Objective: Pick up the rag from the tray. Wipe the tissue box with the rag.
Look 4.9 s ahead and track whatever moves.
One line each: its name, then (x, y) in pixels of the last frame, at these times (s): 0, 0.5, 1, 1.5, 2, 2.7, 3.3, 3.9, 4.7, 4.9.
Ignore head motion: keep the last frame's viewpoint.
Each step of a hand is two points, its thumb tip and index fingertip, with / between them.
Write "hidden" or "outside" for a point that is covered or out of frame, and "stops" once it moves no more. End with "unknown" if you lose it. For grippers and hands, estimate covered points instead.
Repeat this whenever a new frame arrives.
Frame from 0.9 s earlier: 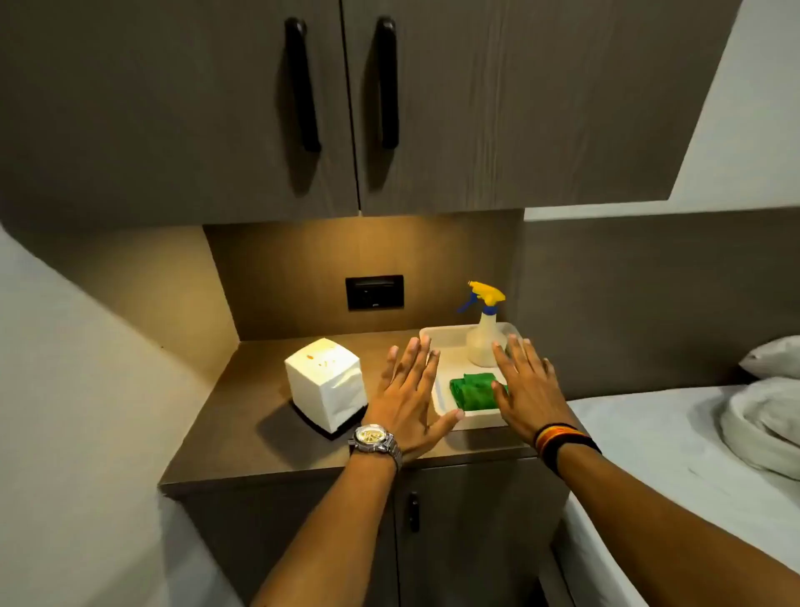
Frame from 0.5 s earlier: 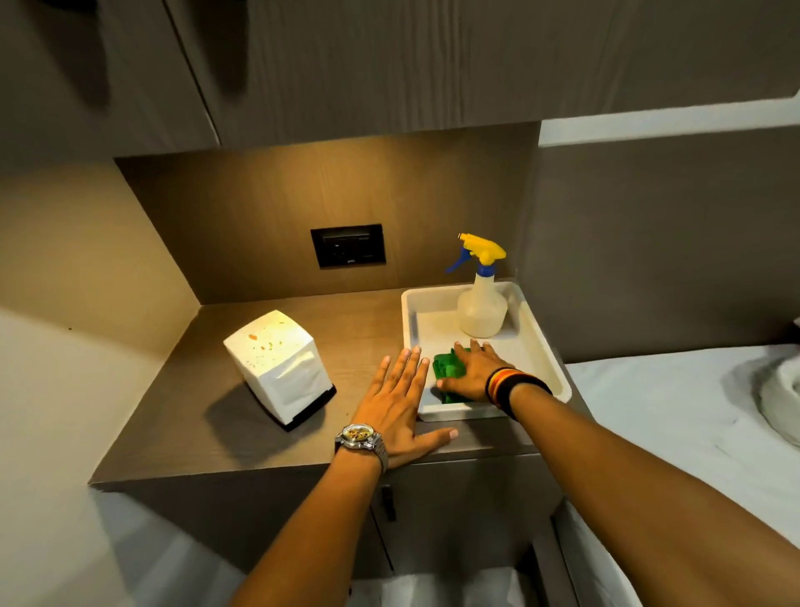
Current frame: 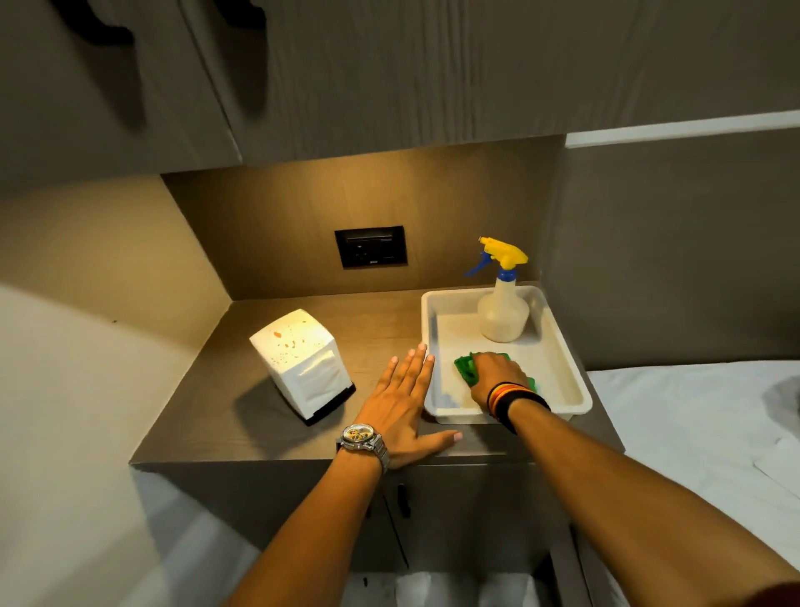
green rag: (485, 373) (293, 303) (258, 353) (262, 333) (260, 341) (264, 324) (266, 327) (325, 341) (330, 355) (326, 329)
left hand: (459, 431)/(431, 352) (313, 380)/(243, 324) (329, 378)/(256, 354) (324, 367)/(254, 350) (320, 373)/(254, 342) (323, 369)/(257, 340) (321, 370)/(258, 341) (301, 390)/(269, 336) (323, 391)/(305, 307) (319, 395)/(306, 309)
right hand: (480, 386)/(478, 368) (325, 324)/(305, 274) (283, 377)/(266, 336) (292, 341)/(280, 313) (291, 353)/(279, 324) (300, 328)/(276, 309) (305, 327)/(273, 315) (363, 335)/(343, 333) (331, 376)/(335, 345) (332, 348)/(330, 317)

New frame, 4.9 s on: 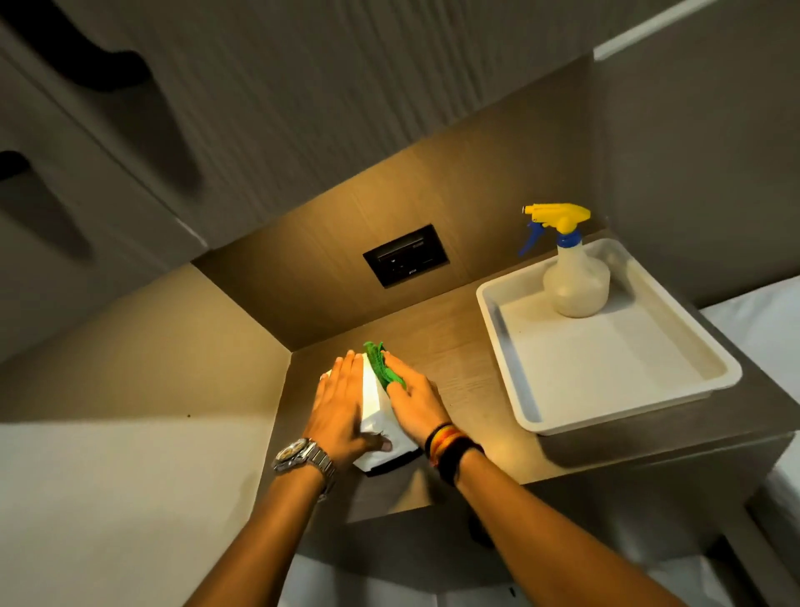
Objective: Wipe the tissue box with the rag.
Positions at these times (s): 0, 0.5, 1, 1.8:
green rag: (381, 367) (384, 370) (387, 367) (393, 412)
right hand: (395, 386)/(382, 351) (396, 389)/(387, 355) (396, 382)/(391, 360) (406, 438)/(395, 386)

